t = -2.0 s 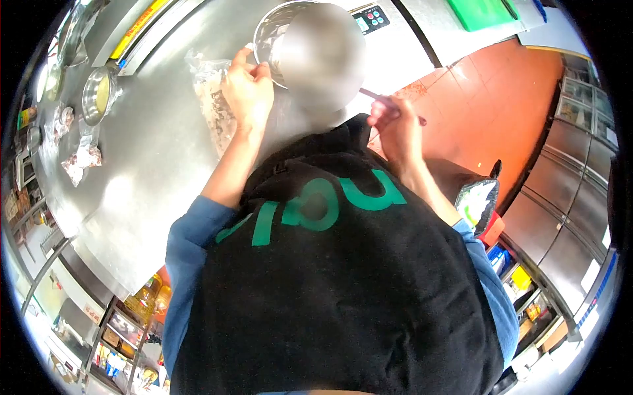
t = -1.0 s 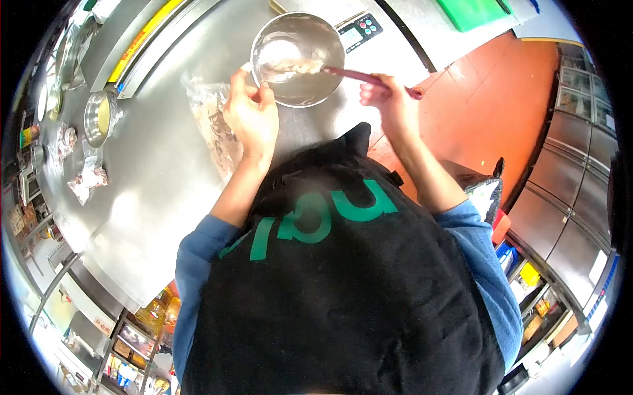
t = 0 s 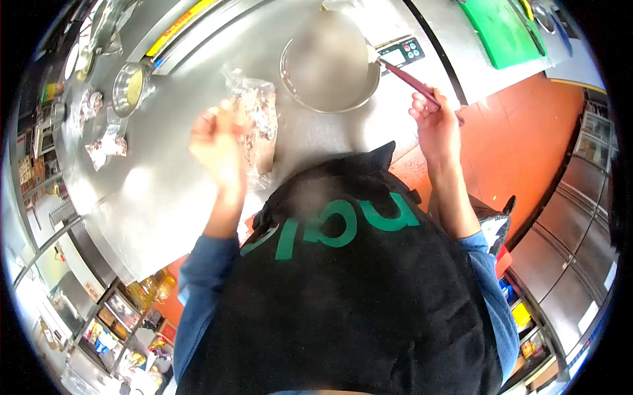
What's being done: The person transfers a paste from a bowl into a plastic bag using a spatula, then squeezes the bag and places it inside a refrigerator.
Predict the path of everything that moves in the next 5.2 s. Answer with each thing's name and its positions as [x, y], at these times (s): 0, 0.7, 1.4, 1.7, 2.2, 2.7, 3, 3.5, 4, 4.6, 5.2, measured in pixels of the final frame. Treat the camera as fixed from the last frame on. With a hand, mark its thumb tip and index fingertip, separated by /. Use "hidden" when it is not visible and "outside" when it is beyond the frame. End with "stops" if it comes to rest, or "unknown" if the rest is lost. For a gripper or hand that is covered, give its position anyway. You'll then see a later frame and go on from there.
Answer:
spatula with maroon handle: [398, 72] [337, 55] [327, 83] [329, 94] [328, 101] [325, 95] [312, 61] [372, 26] [350, 86] [285, 158] [249, 189]
clear plastic piping bag with paste: [257, 126] [259, 124] [222, 136] [228, 138] [232, 142] [231, 141] [236, 138] [230, 149] [249, 154] [249, 189] [272, 221]
left hand: [231, 107]/[229, 105] [227, 66]/[230, 67] [173, 106]/[179, 101] [178, 111]/[186, 105] [178, 117]/[187, 110] [177, 118]/[184, 112] [185, 117]/[189, 112] [205, 175]/[201, 176] [226, 180]/[220, 180] [224, 219]/[226, 220] [239, 234]/[236, 224]
right hand: [436, 89]/[421, 84] [367, 41]/[353, 46] [398, 75]/[376, 75] [396, 90]/[375, 89] [399, 95]/[376, 93] [389, 87]/[366, 88] [395, 57]/[366, 57] [506, 4]/outside [404, 18]/[386, 45] [280, 127]/[305, 124] [224, 218]/[250, 182]

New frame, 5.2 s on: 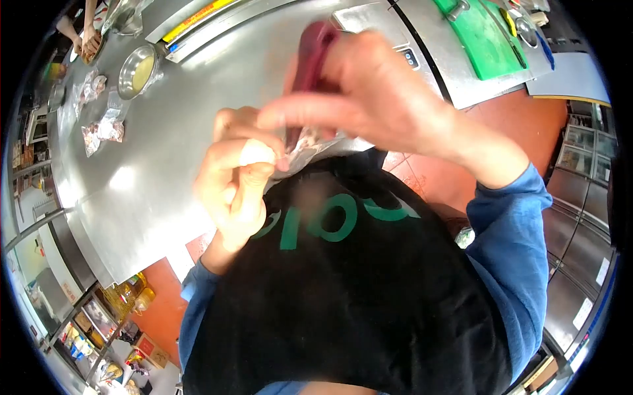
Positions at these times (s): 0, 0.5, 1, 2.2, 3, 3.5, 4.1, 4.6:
spatula with maroon handle: [302, 104] [229, 159] [184, 188] [134, 183] [198, 113] [210, 122] [226, 123] [194, 155]
clear plastic piping bag with paste: [312, 146] [286, 177] [253, 178] [176, 137] [232, 126] [199, 157] [217, 156] [217, 149]
left hand: [272, 163]/[270, 154] [204, 236]/[205, 221] [167, 232]/[175, 223] [77, 197]/[79, 183] [135, 133]/[143, 128] [147, 159]/[155, 154] [207, 188]/[170, 157] [235, 152]/[225, 138]
right hand: [276, 123]/[298, 106] [331, 143]/[323, 121] [304, 133]/[290, 119] [241, 67]/[243, 69] [277, 74]/[277, 75] [187, 114]/[201, 108] [213, 103]/[222, 114] [184, 154]/[195, 151]

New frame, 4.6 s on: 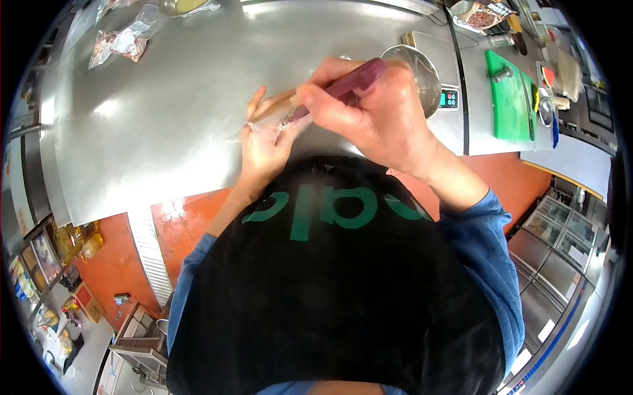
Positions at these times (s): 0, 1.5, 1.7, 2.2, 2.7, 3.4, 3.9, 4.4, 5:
spatula with maroon handle: [312, 104] [433, 105] [433, 105] [433, 105] [433, 105] [433, 105] [433, 105] [433, 105] hidden
clear plastic piping bag with paste: [282, 107] [283, 108] [261, 127] [216, 202] [254, 188] [438, 223] [514, 243] [520, 238] [546, 216]
left hand: [307, 119]/[302, 99] [235, 121]/[239, 112] [195, 141]/[197, 127] [143, 231]/[139, 207] [186, 182]/[197, 152] [432, 222]/[431, 184] [525, 235]/[520, 221] [534, 224]/[528, 223] [553, 208]/[550, 203]
right hand: [307, 97]/[313, 99] [400, 131]/[396, 112] [331, 126]/[334, 76] [313, 168]/[304, 162] [392, 185]/[364, 174] [488, 223]/[486, 212] [521, 256]/[521, 255] [519, 263]/[519, 255] [552, 237]/[556, 236]

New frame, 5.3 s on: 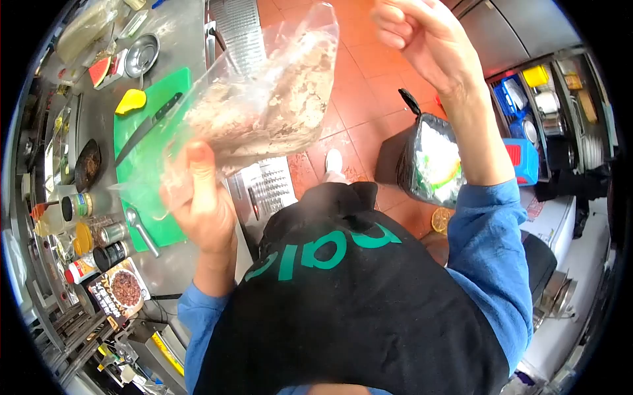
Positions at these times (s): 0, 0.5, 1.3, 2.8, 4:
clear plastic piping bag with paste: [259, 109] [282, 16] outside outside outside
left hand: [188, 138]/[204, 127] [228, 16]/[234, 17] outside outside outside
right hand: outside [328, 26]/outside outside outside outside

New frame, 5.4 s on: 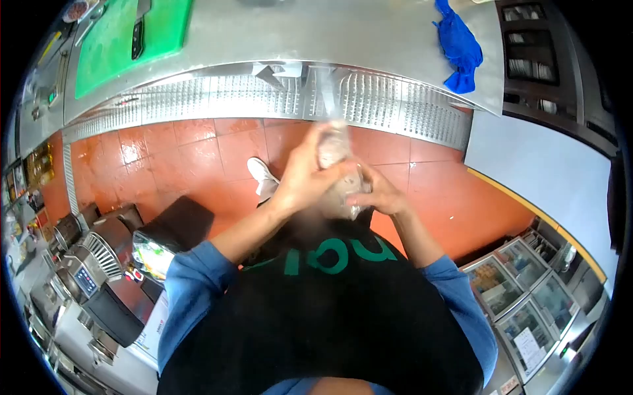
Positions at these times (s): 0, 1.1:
clear plastic piping bag with paste: [338, 170] [243, 110]
stainless steel refrigerator door: [247, 73] [172, 169]
left hand: [351, 167]/[342, 128] [159, 208]/[137, 208]
right hand: [350, 200]/[346, 156] [242, 107]/[244, 105]

